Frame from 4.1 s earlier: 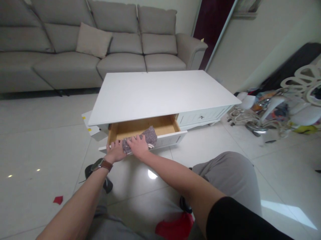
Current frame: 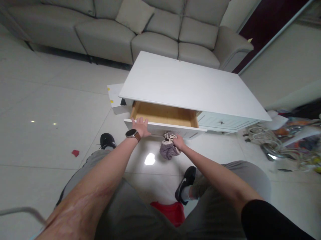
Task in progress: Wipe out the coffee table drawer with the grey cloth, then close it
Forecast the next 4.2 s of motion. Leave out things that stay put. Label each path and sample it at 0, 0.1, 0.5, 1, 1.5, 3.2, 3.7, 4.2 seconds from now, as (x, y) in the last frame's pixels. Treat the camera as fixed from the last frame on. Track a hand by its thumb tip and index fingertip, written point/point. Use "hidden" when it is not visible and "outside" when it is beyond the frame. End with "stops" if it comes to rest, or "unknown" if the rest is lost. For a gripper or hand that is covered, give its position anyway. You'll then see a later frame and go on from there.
grey patterned cloth: (169, 147) (172, 146) (195, 146) (171, 136) (203, 137) hidden (160, 140) (155, 150)
left hand: (153, 133)/(147, 121) (153, 133)/(147, 121) (154, 133)/(147, 121) (154, 133)/(147, 121) (154, 133)/(146, 121) (151, 134)/(147, 122) (151, 134)/(147, 122) (143, 131)/(147, 126)
right hand: (173, 140)/(171, 136) (176, 138)/(173, 134) (204, 145)/(206, 142) (174, 131)/(177, 130) (210, 134)/(215, 132) unknown

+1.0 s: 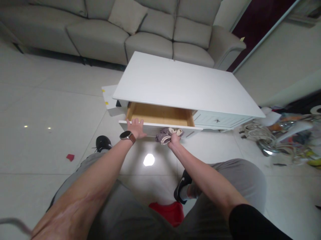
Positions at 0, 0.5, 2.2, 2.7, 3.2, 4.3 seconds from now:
grey patterned cloth: (167, 136) (199, 135) hidden (157, 140) (151, 150) (146, 134)
left hand: (149, 133)/(142, 121) (150, 133)/(142, 122) (147, 134)/(142, 122) (147, 134)/(143, 122) (139, 132)/(142, 126) (144, 132)/(141, 126)
right hand: (170, 131)/(173, 129) (206, 132)/(211, 130) unknown

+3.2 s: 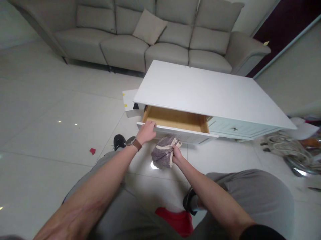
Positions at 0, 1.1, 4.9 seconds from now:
grey patterned cloth: (164, 153) (163, 136) (169, 136)
left hand: (154, 134)/(157, 129) (161, 134)/(157, 129) (174, 137)/(170, 132)
right hand: (169, 147)/(169, 144) (179, 130)/(181, 125) (190, 136)/(194, 135)

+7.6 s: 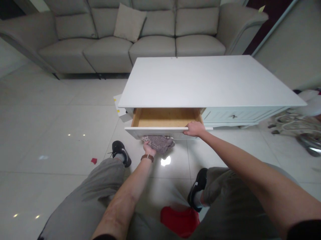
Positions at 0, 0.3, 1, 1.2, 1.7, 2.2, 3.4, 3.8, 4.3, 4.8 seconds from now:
grey patterned cloth: (151, 140) (146, 138) (149, 128) (150, 128) (161, 131) (151, 154) hidden (185, 93) stops
white drawer with wooden interior: (168, 124) (168, 124) (169, 123) (169, 122) (169, 122) (165, 124) (162, 128) (164, 125) (169, 120) (168, 116)
right hand: (184, 132)/(186, 130) (183, 132)/(186, 130) (184, 132)/(186, 130) (184, 132)/(187, 130) (184, 133)/(186, 131) (172, 130)/(166, 129) unknown

